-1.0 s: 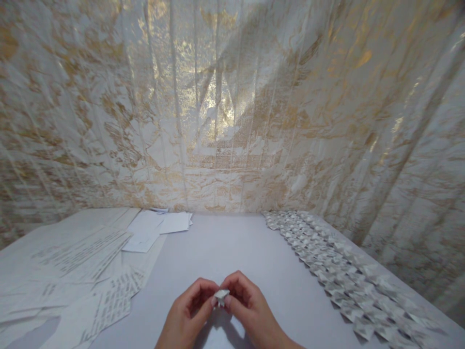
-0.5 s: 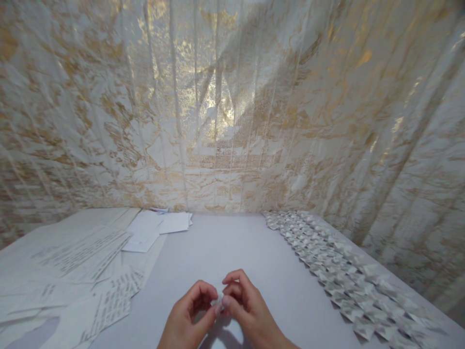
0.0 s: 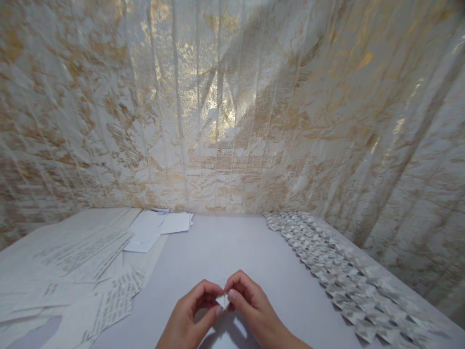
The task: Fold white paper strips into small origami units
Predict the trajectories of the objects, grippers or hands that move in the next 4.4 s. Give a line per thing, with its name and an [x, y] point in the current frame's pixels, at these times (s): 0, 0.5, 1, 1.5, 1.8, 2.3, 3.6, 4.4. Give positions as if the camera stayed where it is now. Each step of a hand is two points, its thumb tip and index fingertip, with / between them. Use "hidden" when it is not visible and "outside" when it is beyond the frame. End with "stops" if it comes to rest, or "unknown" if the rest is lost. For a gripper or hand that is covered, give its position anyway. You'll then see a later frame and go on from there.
small white origami unit: [223, 301] [221, 302] [221, 311] [228, 294] [221, 306] [221, 303] [221, 298] [221, 289]
left hand: [222, 306]/[223, 299] [221, 298]/[215, 307] [224, 304]/[213, 305] [228, 307]/[225, 318] [221, 290]/[218, 312] [222, 294]/[214, 316] [217, 291]/[219, 294] [213, 287]/[210, 294]
right hand: [228, 293]/[226, 296] [221, 300]/[225, 304] [223, 309]/[221, 290] [231, 297]/[232, 297] [229, 306]/[222, 311] [219, 305]/[224, 311] [224, 304]/[224, 300] [227, 286]/[231, 292]

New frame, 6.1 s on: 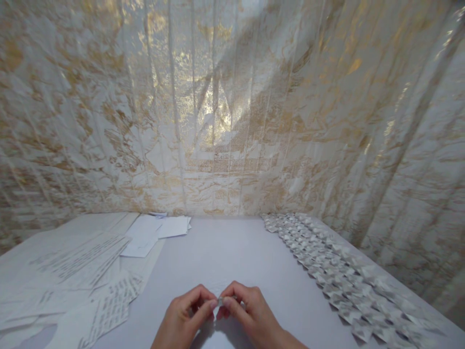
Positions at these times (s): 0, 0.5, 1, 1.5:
left hand: [216, 299]/[215, 316] [216, 297]/[219, 305] [215, 309]/[219, 299] [212, 303]/[217, 296]
right hand: [221, 299]/[219, 313] [225, 298]/[222, 297] [228, 300]/[221, 293] [231, 302]/[220, 288]

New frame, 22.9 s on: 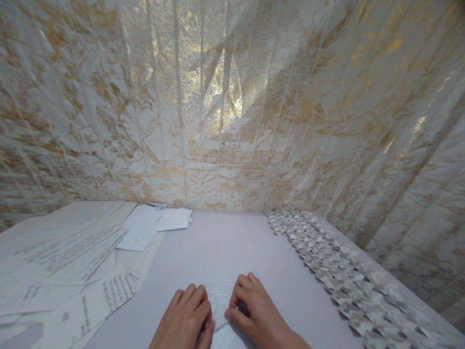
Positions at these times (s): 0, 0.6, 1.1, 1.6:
left hand: [204, 319]/[210, 323] [205, 319]/[214, 322] [201, 330]/[216, 317] [207, 322]/[215, 326]
right hand: [228, 316]/[229, 315] [230, 313]/[229, 313] [239, 317]/[231, 304] [240, 315]/[228, 315]

